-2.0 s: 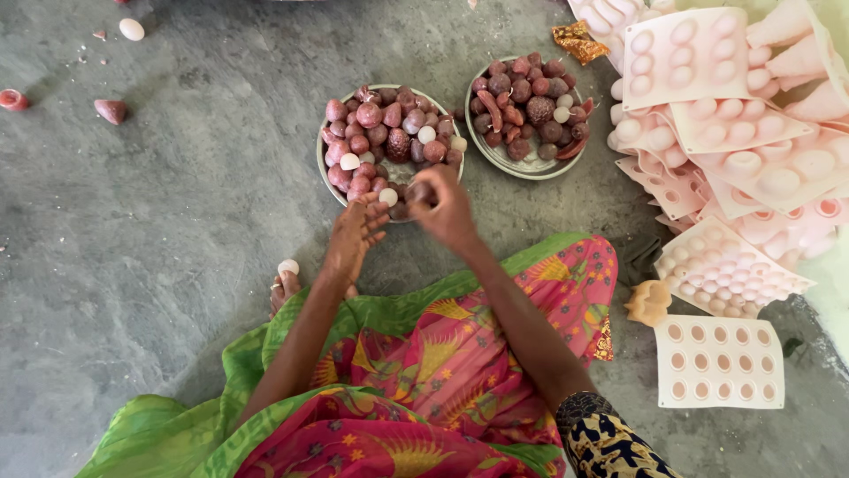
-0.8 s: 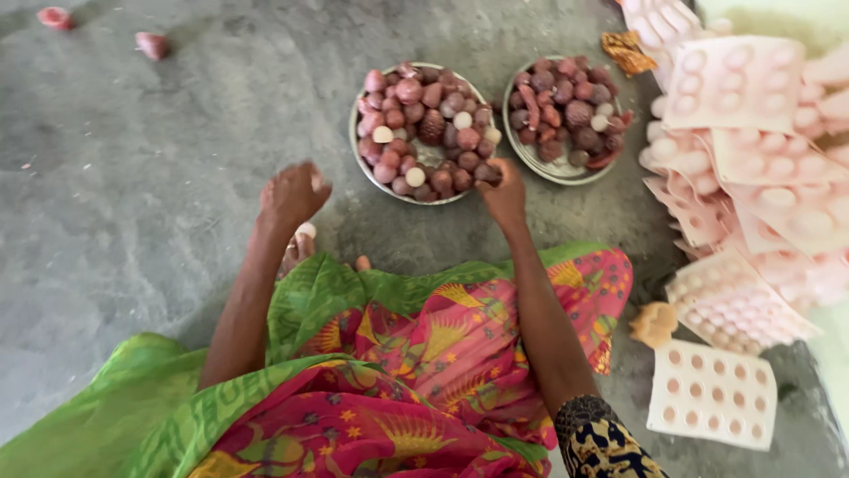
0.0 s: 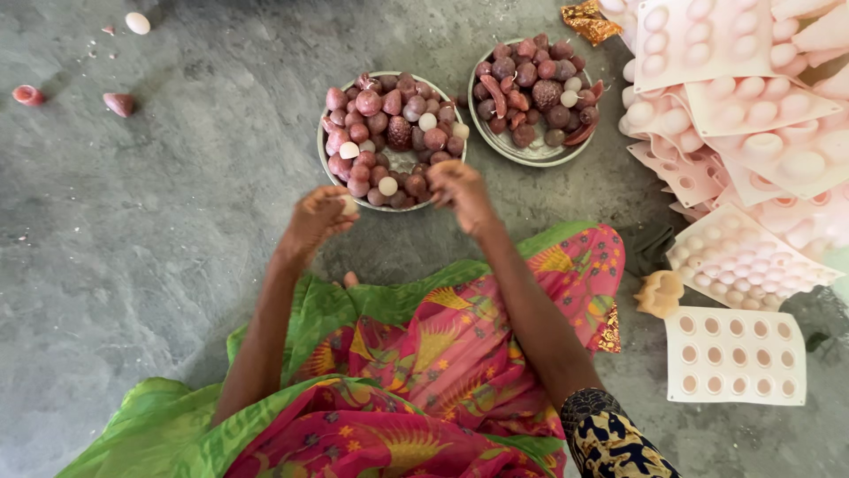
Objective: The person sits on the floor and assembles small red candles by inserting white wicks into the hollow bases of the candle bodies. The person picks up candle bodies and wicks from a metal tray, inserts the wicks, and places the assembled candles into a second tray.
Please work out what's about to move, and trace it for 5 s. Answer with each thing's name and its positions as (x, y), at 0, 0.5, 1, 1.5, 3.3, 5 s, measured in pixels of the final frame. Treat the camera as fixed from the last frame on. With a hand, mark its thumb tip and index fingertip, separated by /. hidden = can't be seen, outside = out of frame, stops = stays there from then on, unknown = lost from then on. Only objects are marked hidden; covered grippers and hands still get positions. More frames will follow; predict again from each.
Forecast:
white dome wax piece: (348, 206) (379, 216) (379, 193) (379, 169) (387, 180) (387, 180)
left hand: (341, 201)/(345, 198) (372, 200)/(378, 204) (332, 168)/(336, 158) (330, 171)/(333, 159) (236, 164)/(202, 151) (127, 84)/(116, 77)
right hand: (432, 173)/(432, 172) (380, 227)/(380, 201) (379, 192)/(378, 161) (381, 181)/(378, 159) (327, 290)/(331, 289) (368, 249)/(370, 254)

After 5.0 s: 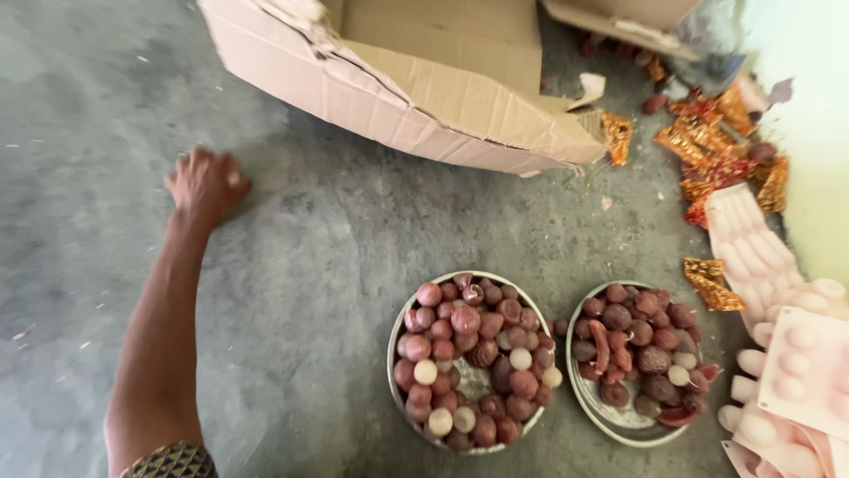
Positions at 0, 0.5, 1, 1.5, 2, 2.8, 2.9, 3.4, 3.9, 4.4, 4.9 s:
dark maroon round candle: hidden hidden (503, 428) (565, 402) (565, 365) stops
white dome wax piece: hidden hidden (356, 413) (382, 405) (388, 405) (385, 402) (384, 402) (397, 419) (381, 437) (473, 394) (569, 351)
left hand: (238, 183)/(230, 171) (369, 385)/(366, 376) (362, 406)/(354, 386) (383, 399)/(370, 384) (386, 399)/(377, 384) (384, 395)/(375, 381) (382, 393)/(372, 381) (394, 406)/(387, 394) (354, 350)/(356, 349) (345, 344)/(356, 346) (360, 342)/(363, 334)
right hand: (417, 431)/(417, 435) (362, 460)/(361, 461) (500, 448)/(504, 413) (553, 413)/(571, 389) (568, 380)/(573, 352) (560, 379)/(568, 352) (560, 382)/(571, 355) (429, 464)/(422, 433) (383, 454)/(377, 426) (381, 454)/(377, 426) (550, 338)/(566, 326)

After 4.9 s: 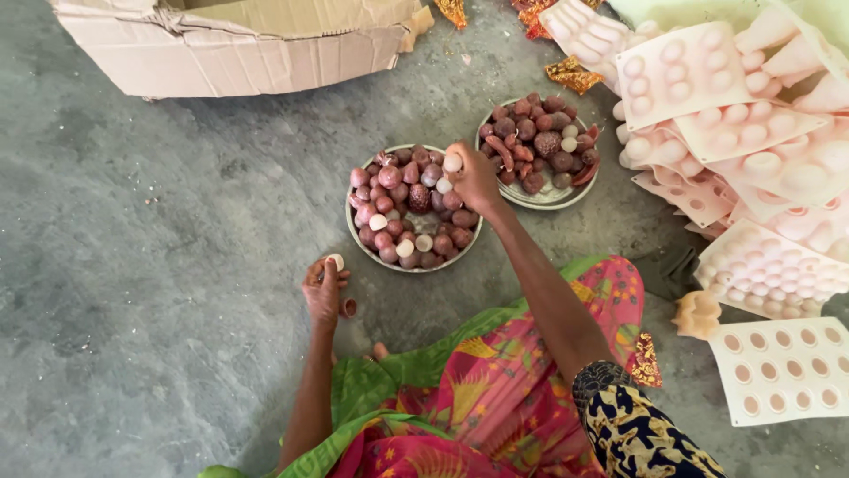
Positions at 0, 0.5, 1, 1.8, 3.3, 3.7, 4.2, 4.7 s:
white dome wax piece: (452, 162) (466, 159) (421, 169) (425, 182) (414, 178) stops
white dome wax piece: (334, 263) (339, 264) (341, 262) (345, 261) (376, 239) (441, 247) (476, 229) (486, 216)
left hand: (330, 259)/(333, 257) (335, 262)/(338, 261) (337, 259)/(337, 257) (343, 260)/(343, 259) (350, 237)/(362, 244) (322, 233)/(333, 235) (316, 227)/(326, 227) (320, 229)/(328, 228)
right hand: (445, 168)/(448, 152) (458, 168)/(462, 149) (427, 174)/(416, 155) (431, 189)/(420, 167) (379, 254)/(375, 231) (438, 254)/(440, 237) (473, 232)/(483, 225) (483, 217)/(491, 208)

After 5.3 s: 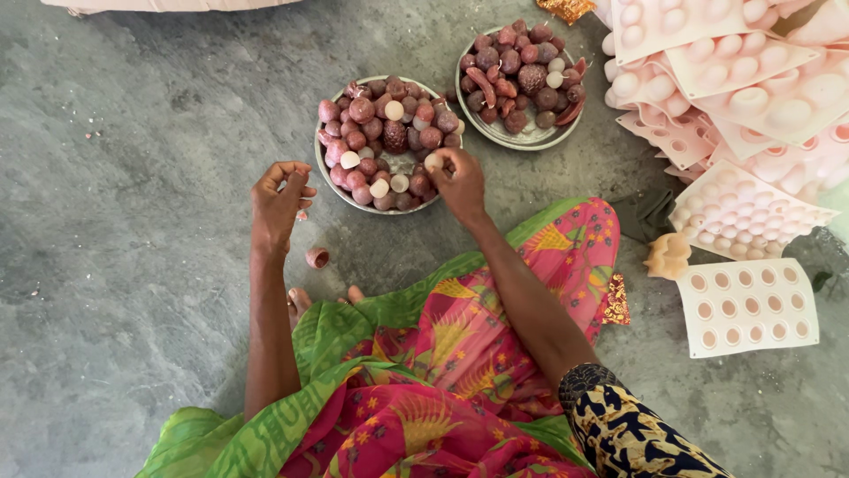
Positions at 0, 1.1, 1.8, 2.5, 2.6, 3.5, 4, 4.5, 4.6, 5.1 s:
hollow red candle shell: (317, 258) (317, 258) (317, 258) (317, 258) (317, 258) hidden hidden hidden hidden (389, 197)
left hand: (300, 170)/(309, 172) (363, 188)/(368, 182) (365, 195)/(370, 189) (405, 294)/(392, 274) (411, 294)/(405, 280) (375, 238)/(371, 242) (363, 192)/(367, 184) (342, 263)/(325, 244) (350, 252)/(336, 239) (368, 204)/(363, 185)
right hand: (429, 167)/(438, 154) (370, 202)/(368, 176) (399, 182)/(395, 171) (394, 205)/(388, 184) (398, 193)/(394, 174) (377, 218)/(374, 198) (374, 213)/(372, 184) (431, 154)/(433, 139) (428, 158)/(427, 147) (399, 185)/(387, 178)

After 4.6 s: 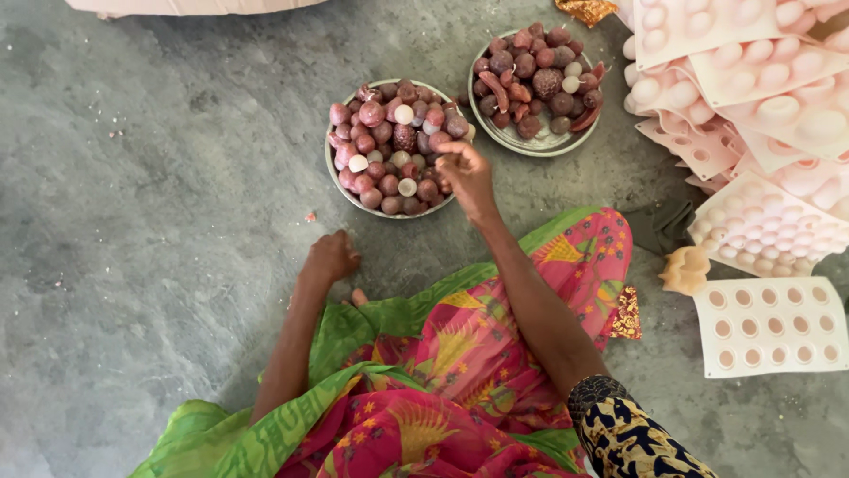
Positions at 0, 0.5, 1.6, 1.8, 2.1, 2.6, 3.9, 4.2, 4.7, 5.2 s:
round steel tray: (397, 149) (397, 149) (411, 155) (405, 159) (417, 159) (407, 164) (390, 167) (387, 161) (370, 150) (344, 144)
heap of red and white candles: (397, 143) (397, 143) (411, 152) (405, 156) (415, 157) (400, 165) (357, 176) (343, 172) (298, 168) (263, 176)
left hand: (357, 253)/(343, 239) (374, 206)/(370, 187) (337, 201)/(344, 191) (315, 196)/(324, 187) (298, 193)/(318, 183) (302, 190)/(325, 180) (308, 186)/(320, 182) (309, 185)/(328, 177) (312, 185)/(326, 178) (297, 192)/(319, 181)
right hand: (435, 162)/(436, 151) (406, 188)/(394, 181) (466, 183)/(469, 168) (463, 186)/(470, 167) (478, 175)/(482, 146) (472, 175)/(472, 136) (443, 180)/(448, 129) (426, 159)/(437, 112) (368, 151)/(387, 94) (355, 172)/(363, 102)

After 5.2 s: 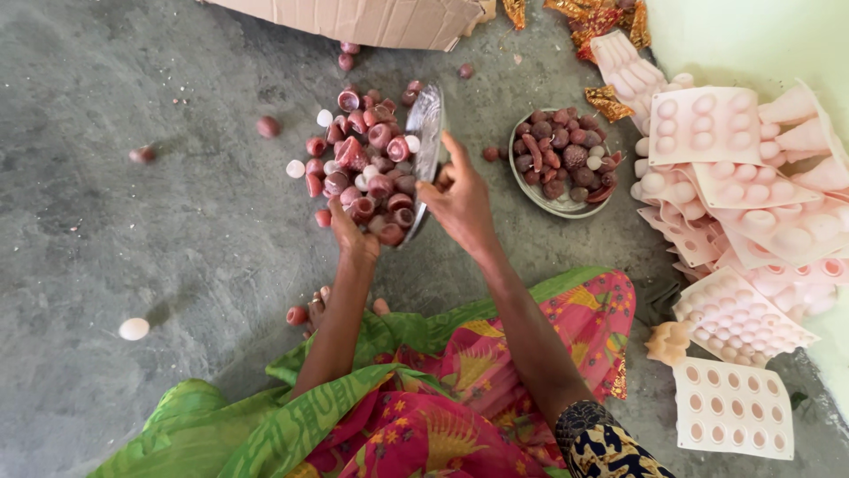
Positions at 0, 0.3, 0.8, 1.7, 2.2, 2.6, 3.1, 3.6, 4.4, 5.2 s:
round steel tray: (424, 159) (437, 161) (486, 179) (494, 220) (466, 213) (434, 208) (456, 220) stops
heap of red and white candles: (367, 166) (366, 162) (385, 146) stops
small dark red candle shell: hidden hidden hidden hidden hidden hidden hidden hidden (399, 256) (505, 188)
left hand: (331, 198)/(349, 193) (324, 195)/(336, 192) (344, 186)/(307, 172) (428, 270)/(431, 252) (400, 242)/(402, 219) (365, 220)/(355, 198) (352, 202)/(348, 195) (393, 240)/(386, 224) (367, 186)/(372, 180) (359, 182)/(367, 180)
right hand: (423, 186)/(446, 131) (455, 166)/(466, 121) (527, 152)/(532, 120) (558, 220)/(569, 207) (525, 222)/(533, 208) (498, 220)/(503, 199) (514, 242)/(523, 255) (509, 237)/(521, 242) (403, 293)/(397, 269) (498, 192)/(501, 183)

